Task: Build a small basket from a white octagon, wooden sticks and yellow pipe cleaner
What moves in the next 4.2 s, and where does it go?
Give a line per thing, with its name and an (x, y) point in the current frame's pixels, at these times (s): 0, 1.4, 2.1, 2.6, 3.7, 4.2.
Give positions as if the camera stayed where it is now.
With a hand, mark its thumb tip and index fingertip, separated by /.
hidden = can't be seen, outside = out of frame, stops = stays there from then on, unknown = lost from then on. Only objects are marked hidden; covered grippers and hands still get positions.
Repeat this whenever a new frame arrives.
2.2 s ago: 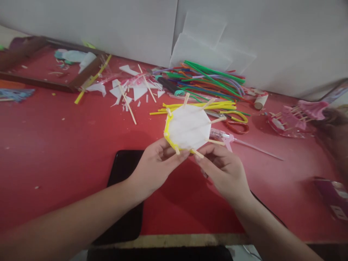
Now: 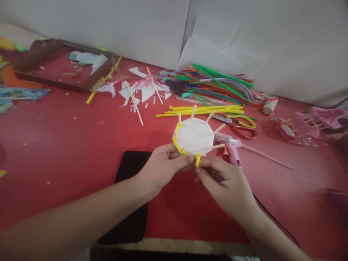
left hand: (199, 155)/(198, 151) (200, 155)/(198, 146) (196, 158)/(197, 143) (196, 159)/(197, 149) (198, 156)/(196, 147) (199, 155)/(195, 147)
right hand: (199, 170)/(193, 169) (205, 162)/(200, 159) (198, 155)/(203, 161) (202, 156)/(202, 158) (202, 157)/(205, 162) (204, 166)/(193, 158)

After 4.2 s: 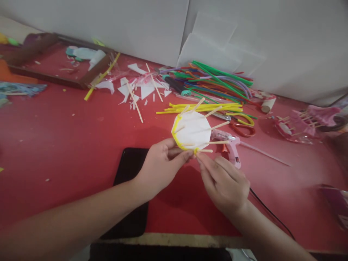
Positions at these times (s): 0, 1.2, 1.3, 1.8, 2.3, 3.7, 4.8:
white octagon basket base with wooden sticks: (192, 131) (198, 131) (197, 131) (199, 130) (197, 134) (200, 135) (204, 130)
yellow pipe cleaner: (187, 149) (192, 152) (191, 152) (188, 153) (192, 151) (198, 156) (199, 153)
right hand: (203, 162)/(193, 154) (205, 159)/(201, 156) (206, 159)/(201, 156) (203, 160)/(201, 158) (204, 158)/(198, 156) (214, 154)/(211, 146) (212, 154)/(207, 150)

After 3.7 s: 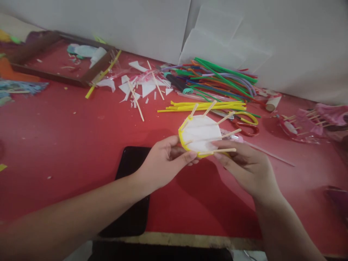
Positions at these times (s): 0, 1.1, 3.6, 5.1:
white octagon basket base with wooden sticks: (201, 134) (206, 128) (180, 119) (182, 120)
yellow pipe cleaner: (200, 155) (200, 152) (189, 141) (190, 144)
pink hot glue gun: (233, 138) (233, 138) hidden (245, 163)
left hand: (203, 152)/(197, 144) (202, 149)/(203, 143) (186, 136)/(185, 134) (190, 139)/(189, 134)

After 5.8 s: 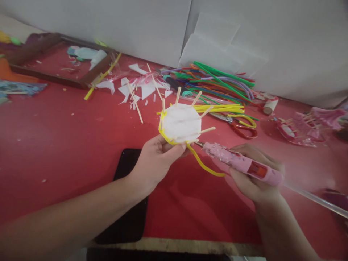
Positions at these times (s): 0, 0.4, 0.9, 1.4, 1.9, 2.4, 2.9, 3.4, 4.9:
white octagon basket base with wooden sticks: (181, 123) (181, 123) (181, 124) (181, 123) (181, 123) (183, 125) (185, 128) (185, 128) (194, 137)
yellow pipe cleaner: (189, 146) (189, 147) (189, 147) (190, 147) (189, 147) (191, 148) (193, 151) (192, 150) (195, 155)
pink hot glue gun: (247, 165) (250, 162) (252, 159) (247, 134) (225, 144) (228, 145) stops
left hand: (190, 142)/(188, 136) (190, 142)/(188, 135) (190, 142)/(189, 135) (189, 142)/(187, 140) (189, 142)/(188, 139) (190, 143)/(188, 141) (194, 147)/(191, 142) (192, 147)/(192, 139) (198, 154)/(196, 148)
right hand: (229, 162)/(229, 160) (235, 159)/(235, 161) (238, 159)/(239, 163) (235, 148)/(238, 152) (222, 154)/(233, 166) (228, 150)/(235, 161) (214, 163)/(208, 157) (204, 165)/(200, 162) (215, 156)/(211, 156)

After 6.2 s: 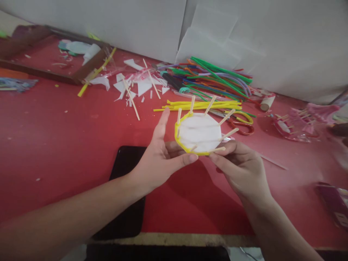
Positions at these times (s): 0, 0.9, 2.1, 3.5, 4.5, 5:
white octagon basket base with wooden sticks: (199, 133) (202, 134) (196, 130) (184, 128) (185, 131) (189, 135)
yellow pipe cleaner: (195, 153) (194, 157) (184, 154) (182, 148) (179, 153) (184, 152)
left hand: (202, 155)/(172, 114) (201, 161)/(182, 118) (203, 159)/(199, 140) (195, 149)/(191, 140) (189, 156)/(188, 144) (197, 153)/(197, 146)
right hand: (210, 155)/(217, 159) (212, 161)/(219, 166) (201, 158)/(207, 158) (204, 155)/(206, 154) (202, 175)/(196, 175) (199, 165)/(194, 167)

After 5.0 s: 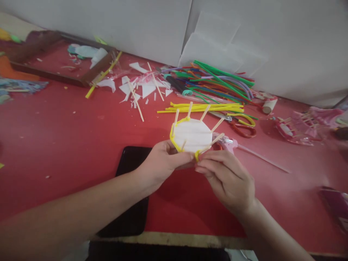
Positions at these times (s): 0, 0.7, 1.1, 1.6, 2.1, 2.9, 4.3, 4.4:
white octagon basket base with wooden sticks: (192, 136) (194, 132) (199, 135) (196, 134) (203, 131) (198, 133) (193, 131) (193, 131)
left hand: (201, 154)/(200, 147) (191, 162)/(192, 152) (197, 165)/(196, 154) (202, 158)/(199, 148) (206, 160)/(205, 145) (204, 162)/(202, 148) (202, 153)/(198, 147) (202, 153)/(199, 145)
right hand: (203, 166)/(197, 167) (203, 161)/(204, 164) (199, 158)/(205, 171) (208, 161)/(205, 163) (206, 160)/(204, 157) (207, 163)/(200, 160) (201, 162)/(202, 160) (206, 161)/(198, 159)

